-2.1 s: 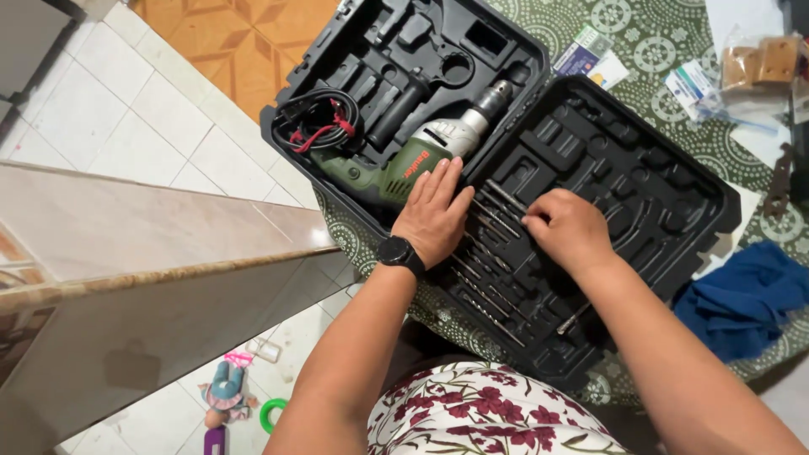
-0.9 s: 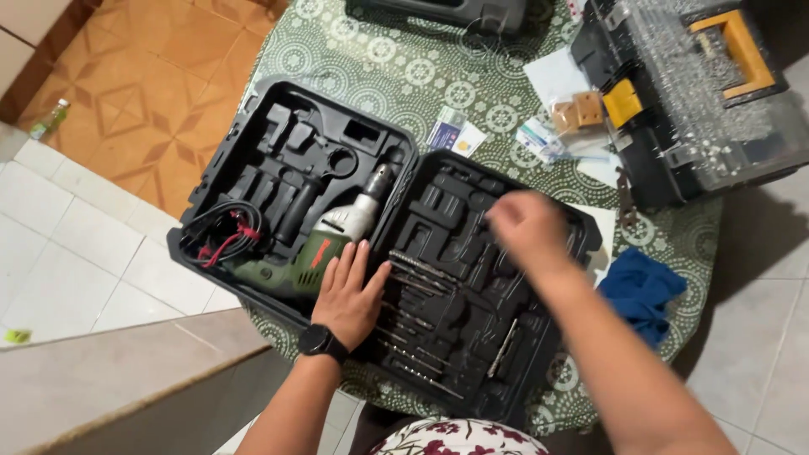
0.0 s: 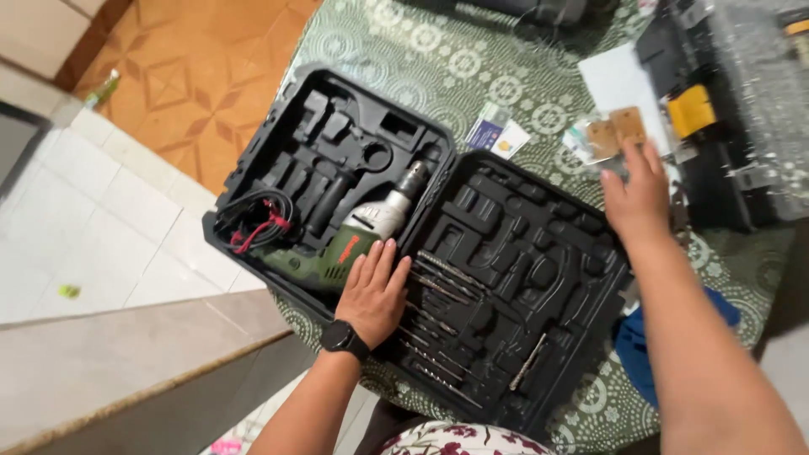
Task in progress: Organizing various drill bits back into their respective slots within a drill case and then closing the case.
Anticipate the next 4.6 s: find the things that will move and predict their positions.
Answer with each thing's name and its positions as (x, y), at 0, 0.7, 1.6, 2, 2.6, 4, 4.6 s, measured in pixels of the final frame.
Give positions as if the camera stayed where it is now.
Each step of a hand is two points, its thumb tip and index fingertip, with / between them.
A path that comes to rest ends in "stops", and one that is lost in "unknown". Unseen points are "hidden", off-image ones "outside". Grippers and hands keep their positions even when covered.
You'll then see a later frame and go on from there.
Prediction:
black Bauker drill case: (423, 243) (423, 243) (423, 243) (423, 243) (415, 259) (405, 250) (405, 250)
flat rusty wrench: (674, 215) (674, 215) (694, 207) (682, 215) (650, 238) stops
left hand: (401, 291)/(406, 256) (400, 282)/(405, 251) (393, 281)/(400, 249) (393, 279)/(400, 249) (269, 242)/(229, 229) (485, 370)/(493, 348) (462, 304)/(461, 300)
right hand: (606, 175)/(626, 145) (573, 305)/(606, 278) (679, 228)/(699, 227) (665, 240)/(686, 234) (603, 291)/(640, 279) (541, 319)/(551, 306) (539, 319)/(548, 309)

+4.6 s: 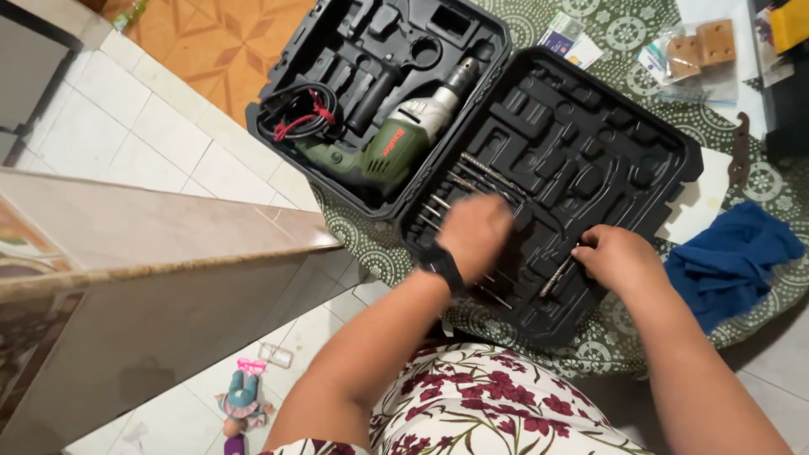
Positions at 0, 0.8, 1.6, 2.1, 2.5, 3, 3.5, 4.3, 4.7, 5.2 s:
steel drill bit: (560, 272) (560, 272) (560, 272) (560, 272) (560, 272) (530, 303) (544, 291) (568, 271) (597, 266) hidden
thin brownish drill bit: hidden hidden (507, 177) (486, 157) (495, 164) (491, 171) (465, 171) (563, 232) (602, 239) hidden
thick silver twist drill bit: (490, 173) (490, 173) (490, 173) (490, 173) (490, 173) (490, 173) (490, 173) (490, 173) (493, 133) (557, 228)
left hand: (500, 229)/(499, 226) (471, 188)/(467, 181) (492, 205)/(490, 200) (473, 181)/(473, 178) (481, 191)/(480, 188) (480, 197)/(479, 196) (461, 198)/(462, 197) (464, 179)/(467, 171) (464, 160)/(468, 158) (494, 261)/(483, 248)
right hand: (576, 253)/(585, 246) (556, 281)/(587, 252) (545, 294)/(599, 268) (573, 285)/(586, 261) (567, 288)/(573, 256) (544, 299)/(550, 292) (555, 272)/(561, 262) (569, 223)/(554, 219) (615, 221)/(596, 215) (573, 197)/(566, 193)

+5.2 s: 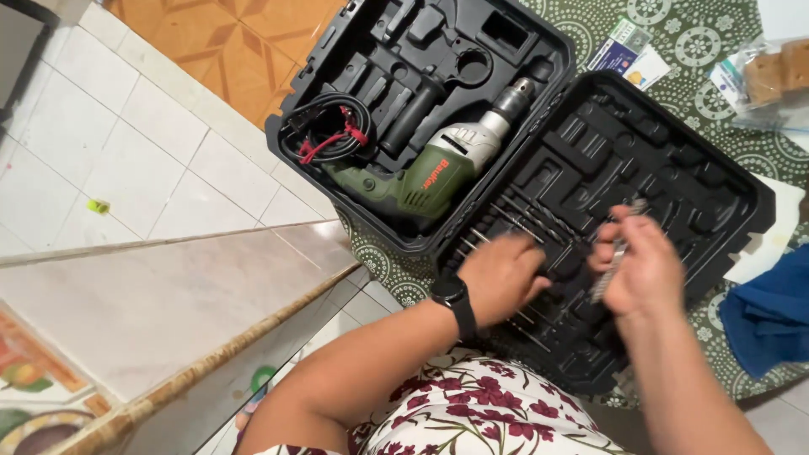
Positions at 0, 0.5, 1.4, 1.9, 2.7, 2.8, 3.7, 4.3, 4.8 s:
steel drill bit: hidden hidden hidden (641, 267) hidden hidden (424, 99) stops
thick silver twist drill bit: (617, 255) (661, 272) (654, 264) (652, 259) (420, 157) (399, 135) (380, 126) (399, 70) (374, 67)
left hand: (546, 287)/(532, 271) (552, 299)/(563, 233) (552, 285)/(543, 214) (545, 276)/(539, 210) (436, 175)/(441, 164) (422, 170)/(428, 161) (399, 154)/(407, 149) (409, 172)/(391, 145) (430, 203)/(410, 157)
right hand: (630, 220)/(621, 215) (675, 242)/(662, 236) (668, 232)/(655, 227) (673, 224)/(651, 218) (484, 75)/(475, 69) (462, 77)/(458, 63) (407, 106)/(408, 115) (404, 75)/(420, 79) (388, 88)/(405, 80)

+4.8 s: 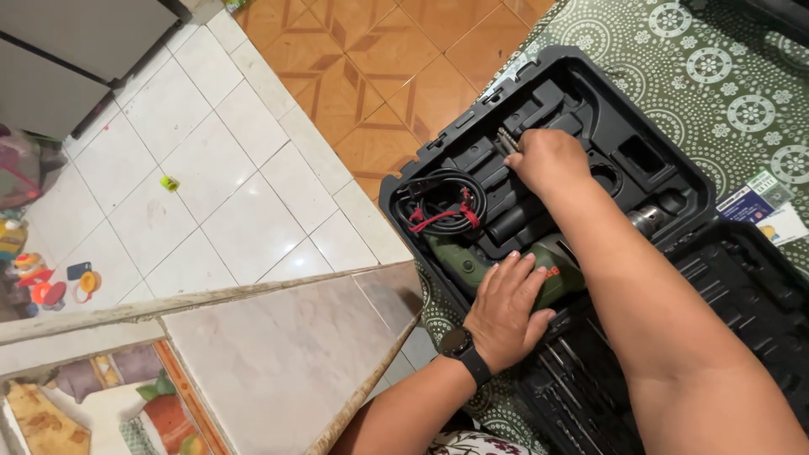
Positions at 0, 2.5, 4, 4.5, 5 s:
black Bauker drill case: (613, 276) (711, 262) (633, 257) (669, 264) (676, 269)
thick silver twist drill bit: (508, 148) (518, 226) hidden hidden hidden
left hand: (547, 316)/(542, 268) (459, 294)/(441, 279) (485, 252)/(479, 246) (476, 222)/(478, 210) (487, 241)/(492, 258)
right hand: (509, 163)/(527, 157) outside (518, 338)/(526, 280) (584, 376)/(586, 319) (591, 372)/(599, 316)

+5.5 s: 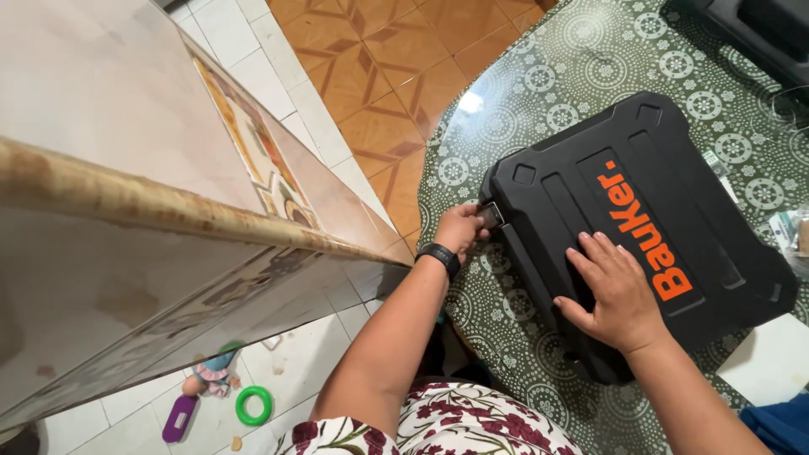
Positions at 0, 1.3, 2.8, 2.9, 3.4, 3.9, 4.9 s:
right hand: (559, 300)/(571, 249) (560, 298)/(572, 248) (501, 243)/(517, 219) (496, 241)/(513, 220) (556, 235)/(572, 214) (584, 230)/(600, 213) (510, 242)/(511, 214)

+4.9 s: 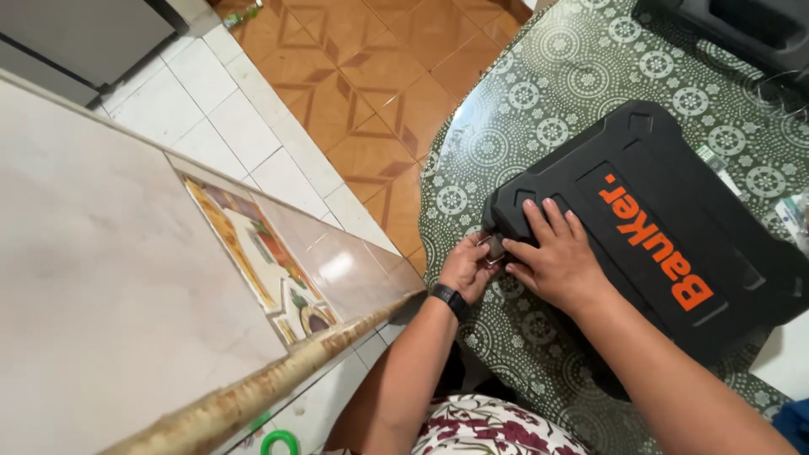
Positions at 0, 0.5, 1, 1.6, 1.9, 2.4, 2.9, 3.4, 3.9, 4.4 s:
left hand: (486, 243)/(491, 231) (485, 242)/(490, 229) (488, 250)/(481, 239) (486, 233)/(490, 239) (481, 237)/(485, 236) (471, 240)/(474, 232) (488, 247)/(490, 249) (479, 240)/(484, 244) (469, 238)/(475, 244) (484, 245)/(486, 233)
right hand: (512, 270)/(508, 242) (503, 252)/(505, 229) (505, 239)/(509, 193) stops

